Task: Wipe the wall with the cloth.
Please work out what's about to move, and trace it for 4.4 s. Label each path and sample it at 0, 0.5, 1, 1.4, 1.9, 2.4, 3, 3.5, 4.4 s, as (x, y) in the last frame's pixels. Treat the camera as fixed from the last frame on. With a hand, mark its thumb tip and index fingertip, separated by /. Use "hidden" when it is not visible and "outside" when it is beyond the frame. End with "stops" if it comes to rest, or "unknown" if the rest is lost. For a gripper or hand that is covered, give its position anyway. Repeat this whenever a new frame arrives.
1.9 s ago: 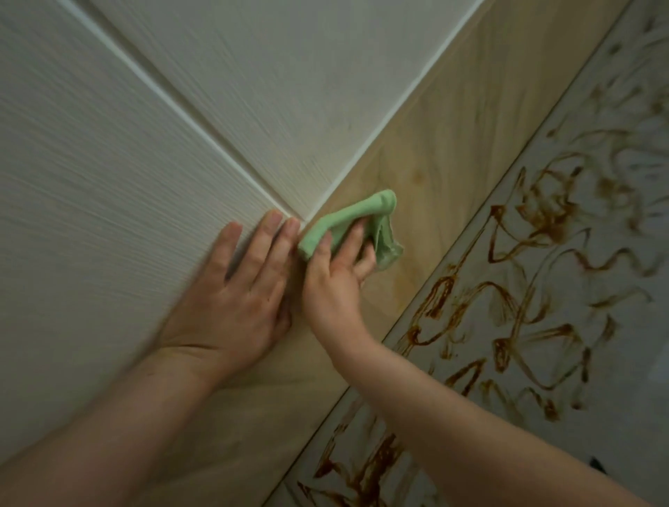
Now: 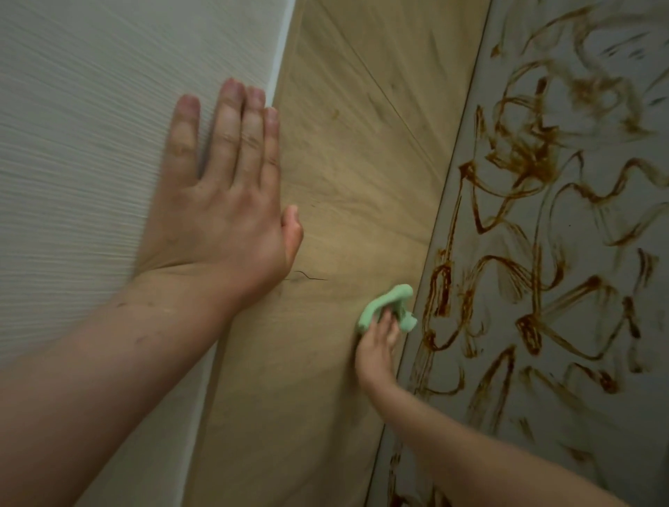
green cloth: (389, 305) (415, 303) (432, 211) (432, 196) (416, 199) (388, 2) outside (419, 214) (348, 244)
left hand: (302, 191)/(263, 82) (298, 192)/(262, 91) (303, 188)/(268, 86) (305, 188)/(269, 85) (303, 185)/(265, 84) (299, 183)/(262, 85) (292, 181)/(257, 88) (292, 190)/(249, 91) (281, 149)/(294, 184)
right hand: (371, 321)/(382, 309) (412, 297)/(407, 310) (430, 205)/(415, 231) (426, 186)/(410, 215) (409, 210)/(420, 210) (363, 21)/outside outside (456, 159)/(403, 199) (414, 163)/(379, 167)

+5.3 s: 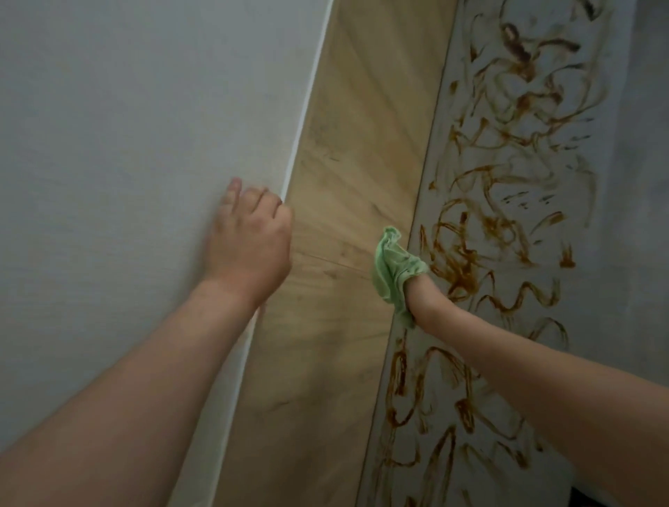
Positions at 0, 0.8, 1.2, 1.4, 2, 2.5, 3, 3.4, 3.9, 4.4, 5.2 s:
green cloth: (397, 272) (289, 292) (328, 248) (374, 248) (386, 308) (376, 284) (378, 357) (315, 291) (311, 241) (307, 189) (332, 162)
left hand: (276, 233)/(275, 223) (279, 221)/(281, 174) (305, 245)/(286, 189) (301, 244)/(283, 190) (302, 242)/(283, 191) (303, 242)/(284, 190) (303, 241)/(284, 191) (299, 240)/(280, 191) (292, 234)/(282, 185) (292, 232)/(277, 184) (314, 167)/(303, 122)
right hand: (376, 265)/(377, 266) (275, 314)/(296, 276) (321, 265)/(336, 238) (362, 264)/(377, 248) (384, 306)/(388, 306) (369, 292)/(381, 282) (373, 349)/(369, 361) (306, 305)/(327, 279) unknown

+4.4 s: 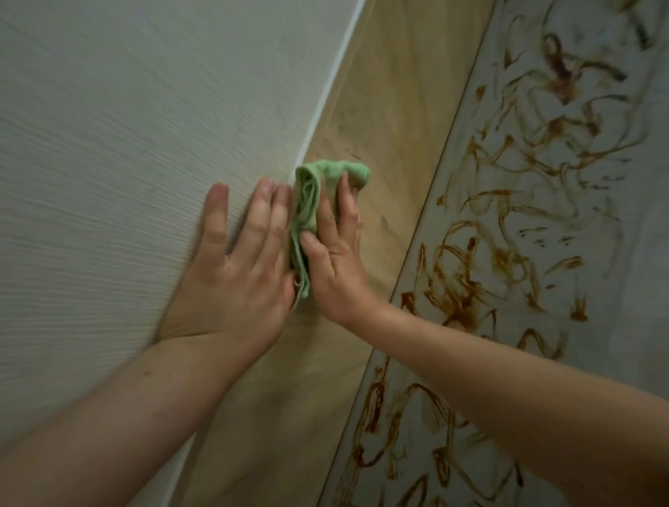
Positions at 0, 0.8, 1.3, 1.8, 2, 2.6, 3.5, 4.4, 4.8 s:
green cloth: (319, 193) (356, 160) (417, 151) (412, 227) (407, 227) (407, 241) (377, 252) (379, 89) outside
left hand: (292, 257)/(282, 185) (347, 170)/(338, 95) (364, 112)/(352, 25) (359, 106)/(344, 23) (365, 110)/(356, 24) (365, 108)/(351, 22) (367, 102)/(353, 20) (365, 99)/(352, 22) (364, 98)/(346, 29)
right hand: (310, 224)/(329, 173) (337, 188)/(348, 151) (399, 167)/(415, 154) (405, 229)/(415, 224) (390, 247)/(404, 231) (398, 245)/(407, 239) (358, 266)/(375, 251) (374, 95)/(383, 82) outside

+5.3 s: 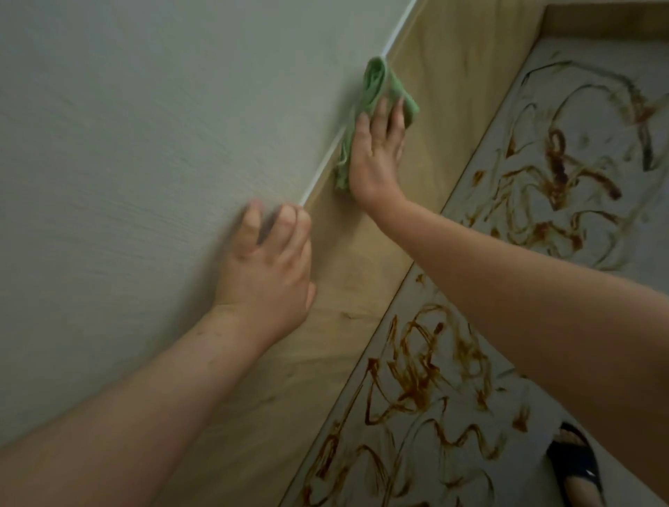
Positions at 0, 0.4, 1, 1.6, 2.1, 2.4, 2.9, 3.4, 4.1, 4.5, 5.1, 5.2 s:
green cloth: (374, 99) (373, 170) (420, 223) (409, 252) (410, 140) (430, 218) (443, 108) (427, 140) (299, 382) (219, 424) outside outside
left hand: (310, 273)/(295, 219) (363, 160)/(361, 88) (360, 160)/(355, 96) (361, 166)/(353, 102) (361, 157)/(348, 99) (355, 157)/(339, 105) (350, 158)/(335, 106) (359, 172)/(355, 115) (237, 361)/(264, 347) (98, 410)/(180, 406) outside outside/(6, 447)
right hand: (364, 117)/(383, 92) (364, 181)/(378, 157) (420, 225)/(427, 225) (413, 246)/(412, 251) (400, 159)/(420, 136) (433, 215)/(435, 218) (442, 106)/(454, 103) (447, 109)/(414, 114) (277, 327)/(274, 371) (178, 324)/(218, 368) outside unknown

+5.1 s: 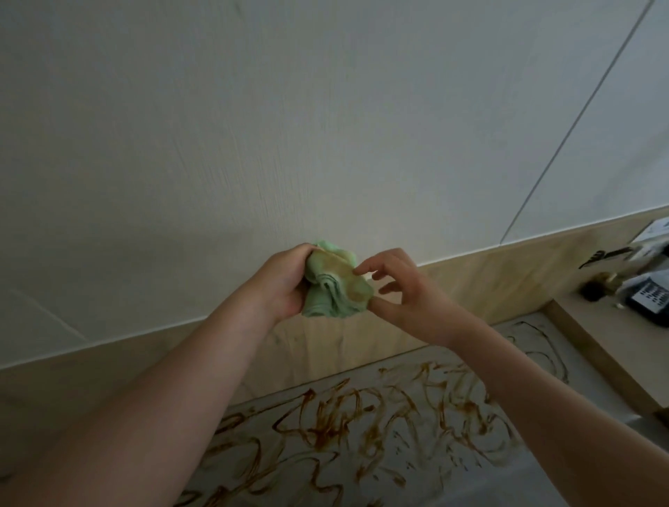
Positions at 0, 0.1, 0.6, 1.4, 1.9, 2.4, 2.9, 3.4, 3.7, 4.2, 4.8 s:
green cloth: (334, 282) (348, 285) (541, 328) (580, 271) (550, 264) (562, 269) (601, 219) (584, 268) (616, 254) (567, 309) (498, 266)
left hand: (325, 257)/(339, 260) (333, 258)/(348, 261) (504, 237)/(486, 256) (594, 217)/(591, 222) (537, 227)/(520, 226) (540, 248)/(536, 234) (604, 154)/(583, 157) (557, 233)/(566, 239) (622, 214)/(627, 222) (516, 237)/(519, 230) (524, 229)/(547, 215)
right hand: (365, 303)/(356, 277) (383, 280)/(376, 276) (524, 211)/(517, 240) (612, 205)/(594, 214) (593, 226)/(579, 210) (584, 250)/(569, 225) (634, 203)/(652, 212) (640, 251)/(612, 253) (631, 229)/(630, 231) (582, 303)/(568, 292) (487, 263)/(499, 265)

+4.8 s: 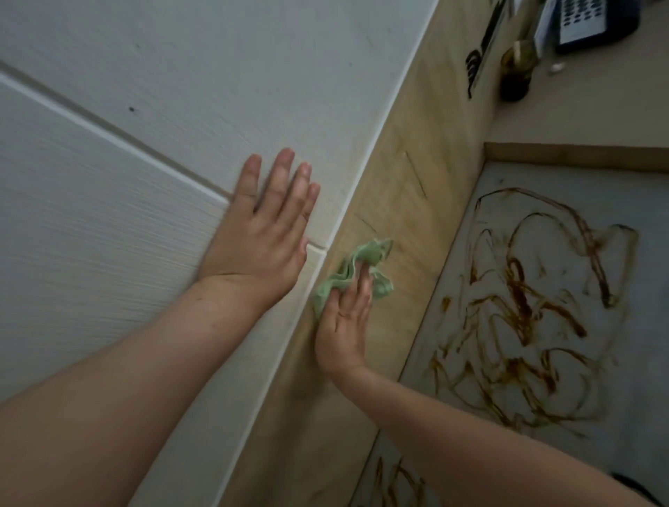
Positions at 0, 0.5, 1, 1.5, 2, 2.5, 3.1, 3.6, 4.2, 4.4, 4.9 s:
green cloth: (355, 272) (373, 268) (430, 256) (422, 311) (434, 261) (425, 200) (417, 179) (412, 162) (446, 85) (431, 146) (456, 99)
left hand: (307, 229)/(313, 172) (330, 237)/(329, 175) (364, 237)/(360, 179) (363, 231)/(354, 176) (360, 230)/(351, 177) (361, 231)/(354, 179) (360, 230)/(354, 174) (363, 229)/(354, 173) (355, 232)/(344, 181) (356, 229)/(348, 174) (421, 73)/(418, 18)
right hand: (336, 293)/(359, 263) (355, 281)/(378, 256) (423, 265)/(431, 256) (425, 306)/(426, 311) (430, 263)/(436, 257) (421, 199)/(434, 190) (409, 185)/(428, 170) (403, 178)/(419, 160) (434, 101)/(444, 92) (430, 145)/(438, 142) (452, 90)/(459, 94)

